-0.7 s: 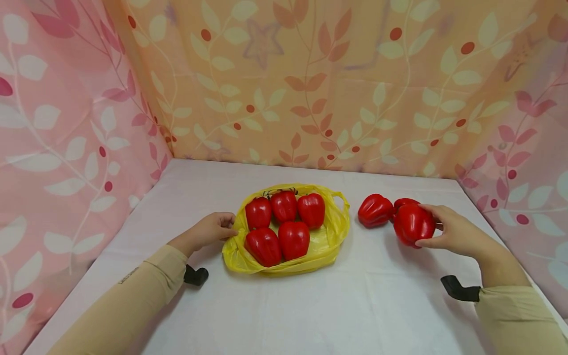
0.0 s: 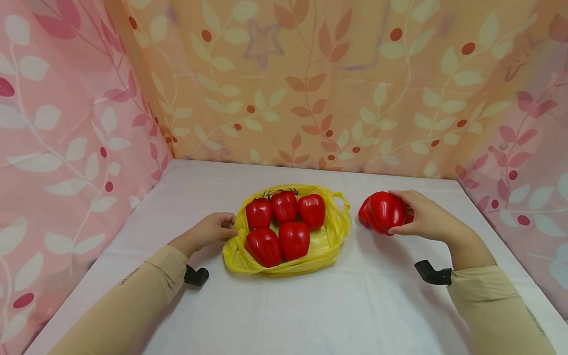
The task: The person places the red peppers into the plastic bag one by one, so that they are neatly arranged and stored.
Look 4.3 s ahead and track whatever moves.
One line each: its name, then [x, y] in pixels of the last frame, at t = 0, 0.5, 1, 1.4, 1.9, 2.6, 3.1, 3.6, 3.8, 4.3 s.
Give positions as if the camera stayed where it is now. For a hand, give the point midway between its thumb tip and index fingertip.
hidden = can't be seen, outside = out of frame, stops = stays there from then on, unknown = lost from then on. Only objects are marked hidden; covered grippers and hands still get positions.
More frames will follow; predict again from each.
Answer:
red bell pepper: [386, 212] [362, 210] [338, 215] [327, 218] [324, 224] [322, 231] [323, 237] stops
right hand: [389, 213] [364, 211] [338, 216] [328, 219] [323, 224] [321, 233] [321, 239] [321, 241] [321, 242] [322, 235]

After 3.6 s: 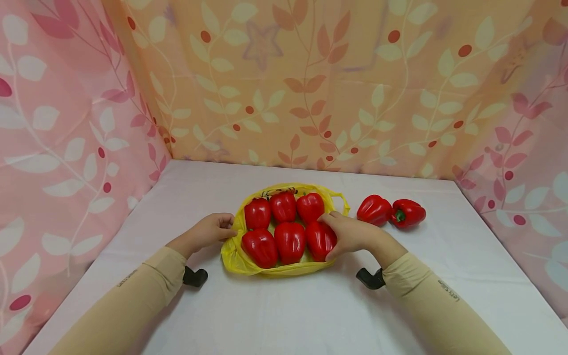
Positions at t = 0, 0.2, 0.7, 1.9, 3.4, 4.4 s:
right hand: [320, 241] [320, 242] [321, 236] [361, 203] [374, 211] [366, 210]

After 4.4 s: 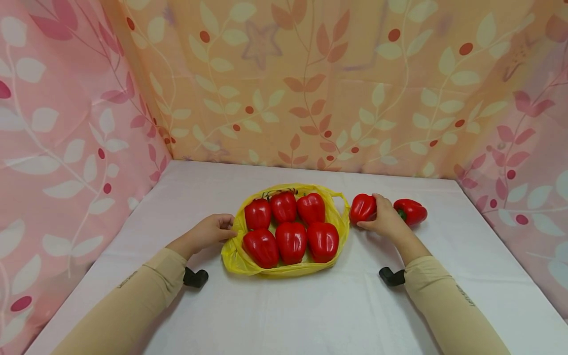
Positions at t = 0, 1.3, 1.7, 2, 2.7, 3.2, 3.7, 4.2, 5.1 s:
red bell pepper: [364, 209] [366, 203] [361, 198] [353, 193] [316, 193] [289, 201] [275, 211] stops
right hand: [366, 210] [369, 204] [365, 199] [356, 195] [318, 194] [291, 202] [277, 211] stops

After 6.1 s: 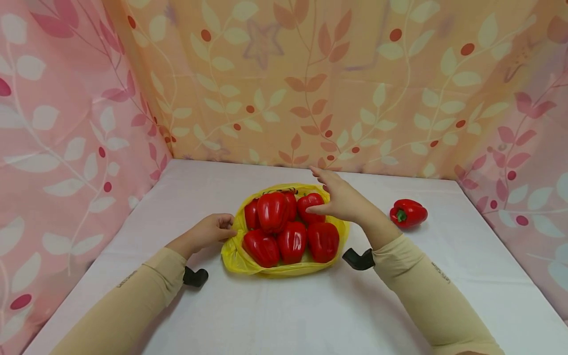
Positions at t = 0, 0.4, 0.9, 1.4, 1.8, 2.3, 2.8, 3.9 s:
red bell pepper: [409, 213] [409, 213] [409, 213] [409, 213] [409, 213] [406, 213] [405, 215] [399, 219]
right hand: [308, 189] [331, 181] [363, 177] [392, 179] [399, 195] [399, 207] [404, 210] [402, 220]

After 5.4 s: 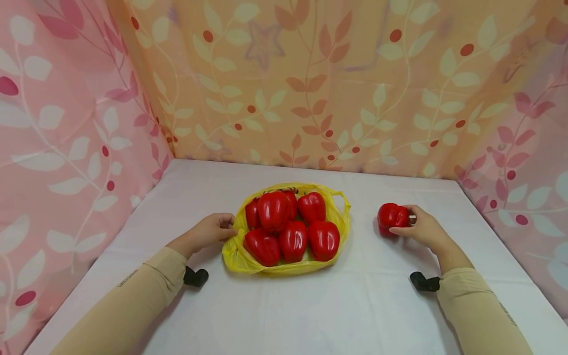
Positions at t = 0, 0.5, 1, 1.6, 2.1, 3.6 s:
red bell pepper: [394, 220] [391, 210] [369, 200] [334, 197] [314, 204] hidden
right hand: [396, 219] [395, 209] [372, 200] [335, 197] [316, 204] unknown

